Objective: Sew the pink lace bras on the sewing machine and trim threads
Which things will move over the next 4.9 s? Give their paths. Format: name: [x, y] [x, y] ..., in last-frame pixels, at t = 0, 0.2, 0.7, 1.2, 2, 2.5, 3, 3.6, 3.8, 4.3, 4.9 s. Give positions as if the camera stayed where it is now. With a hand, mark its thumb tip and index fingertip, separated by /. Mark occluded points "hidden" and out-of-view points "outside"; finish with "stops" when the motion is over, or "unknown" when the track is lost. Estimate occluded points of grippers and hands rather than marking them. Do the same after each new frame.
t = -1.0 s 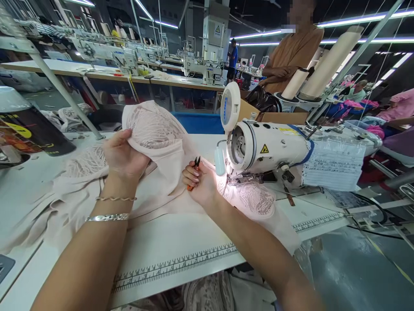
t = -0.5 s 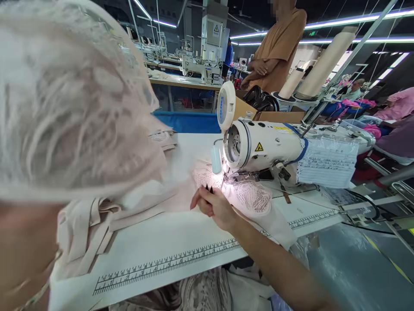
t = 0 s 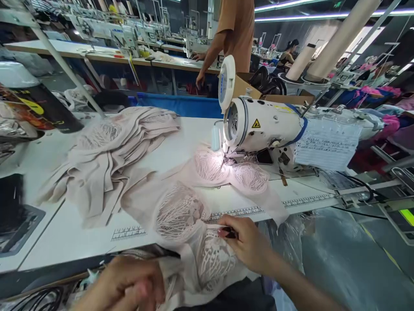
orange-handled thread snips: [229, 232] [235, 263] [256, 271] [256, 262] [257, 292] [266, 284] [272, 267] [268, 257] [287, 269] [269, 278] [278, 263]
pink lace bra: [193, 233] [191, 260] outside outside [211, 296] [215, 299] [211, 291] [210, 286] [216, 297] [224, 295] [230, 294]
right hand: [218, 233]/[220, 242] [225, 263]/[220, 270] [245, 295]/[254, 294] [256, 280]/[248, 279] [230, 286]/[229, 301] [245, 283]/[246, 290] [254, 258]/[264, 272] [251, 255]/[255, 262] [262, 279]/[270, 282] [246, 291]/[253, 270] [256, 263]/[267, 265]

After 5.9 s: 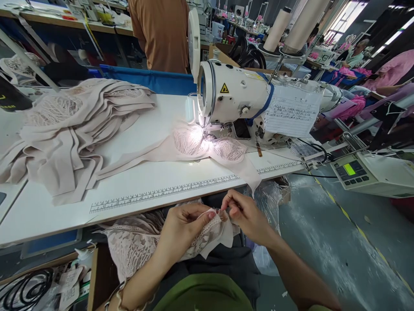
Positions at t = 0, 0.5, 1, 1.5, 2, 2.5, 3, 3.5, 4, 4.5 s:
orange-handled thread snips: [232, 210] [233, 215] [231, 219] [231, 218] [229, 208] [223, 204] [221, 209] [217, 211] [221, 209] [266, 213]
pink lace bra: [201, 235] [200, 235] [199, 236] [199, 236] [201, 236] [202, 235] [202, 235] [200, 237] [202, 236] [191, 236]
left hand: [216, 212]/[217, 218] [216, 210]/[214, 213] [215, 211]/[215, 212] [212, 211]/[215, 211] [213, 212]/[215, 215] [215, 210]/[218, 215] [215, 213]/[216, 216] [213, 214]/[214, 223] [213, 212]/[207, 210] [177, 225]/[179, 229]
right hand: [228, 208]/[224, 213] [215, 211]/[215, 215] [213, 213]/[215, 217] [216, 210]/[215, 212] [212, 209]/[214, 211] [222, 197]/[215, 210] [213, 215]/[220, 213] [208, 217]/[217, 213] [208, 207]/[214, 212] [248, 205]/[246, 211]

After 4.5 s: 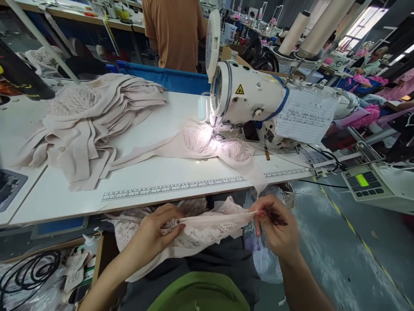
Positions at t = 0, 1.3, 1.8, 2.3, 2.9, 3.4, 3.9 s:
orange-handled thread snips: [274, 217] [266, 198] [228, 220] [219, 230] [181, 189] [185, 201] [190, 206]
pink lace bra: [197, 233] [195, 228] [194, 233] [142, 279] [113, 222] [117, 219] [118, 217]
left hand: [183, 221]/[185, 225] [173, 210]/[168, 210] [195, 220]/[193, 222] [98, 306]/outside [92, 195]/[95, 197] [95, 194]/[93, 198] [95, 194]/[95, 198]
right hand: [257, 208]/[254, 213] [246, 203]/[251, 205] [219, 213]/[216, 213] [201, 232]/[205, 239] [184, 190]/[177, 188] [192, 188]/[178, 190] [190, 194]/[179, 192]

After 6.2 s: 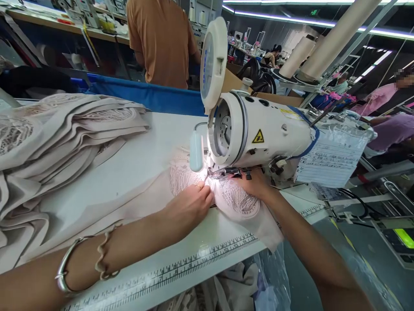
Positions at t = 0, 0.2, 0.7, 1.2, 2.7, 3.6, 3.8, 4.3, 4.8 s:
orange-handled thread snips: hidden [237, 178] [231, 190] [228, 193] [232, 193] [226, 198] stops
pink lace bra: [212, 187] [211, 187] [210, 185] [209, 187] [207, 193] [198, 187] [198, 187] [198, 185] [195, 183]
left hand: [205, 201]/[205, 205] [199, 203]/[206, 203] [191, 192]/[210, 187] [199, 181]/[209, 183] [211, 201]/[212, 206] [201, 207]/[212, 198] [211, 204]/[209, 195] [208, 197]/[210, 192] [202, 196]/[205, 194]

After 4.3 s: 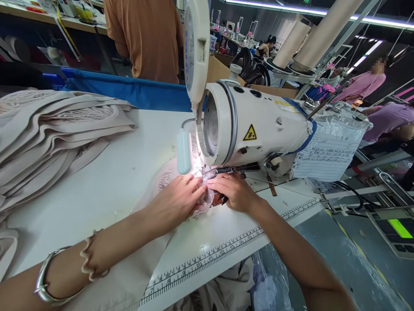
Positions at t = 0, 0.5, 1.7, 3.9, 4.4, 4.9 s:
orange-handled thread snips: [221, 199] [219, 199] [223, 201] [222, 198] outside [210, 240]
pink lace bra: [189, 187] [186, 185] [180, 179] [166, 147] stops
pink lace bra: [19, 104] [19, 104] [19, 104] hidden outside [178, 267]
right hand: [221, 187]/[207, 188] [219, 188]/[206, 190] [217, 191]/[213, 199] [219, 191]/[212, 201] outside [186, 243]/[197, 236]

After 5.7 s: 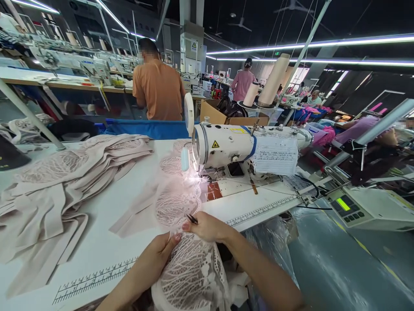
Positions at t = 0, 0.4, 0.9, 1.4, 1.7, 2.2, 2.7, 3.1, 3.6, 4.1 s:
orange-handled thread snips: [193, 219] [184, 224] [183, 236] [191, 230] [198, 226] [219, 202] [211, 186] [208, 194] [205, 197] [205, 197]
pink lace bra: [181, 233] [180, 233] [174, 234] [168, 231] [178, 228] [217, 214] [210, 212] [209, 219] stops
left hand: [190, 235]/[177, 252] [186, 237]/[185, 250] [161, 199]/[161, 219] [156, 201]/[159, 219] [145, 191]/[144, 182] [207, 221]/[212, 208] [197, 194]/[201, 192] [203, 202]/[201, 191] [203, 202]/[201, 194] [203, 202]/[201, 187]
right hand: [177, 226]/[196, 230] [184, 219]/[184, 226] [175, 241]/[191, 242] [176, 232]/[188, 240] [184, 230]/[198, 234] [217, 208]/[222, 212] [207, 186]/[208, 190] [209, 191]/[206, 190] [205, 191]/[200, 187] [208, 192]/[201, 185]

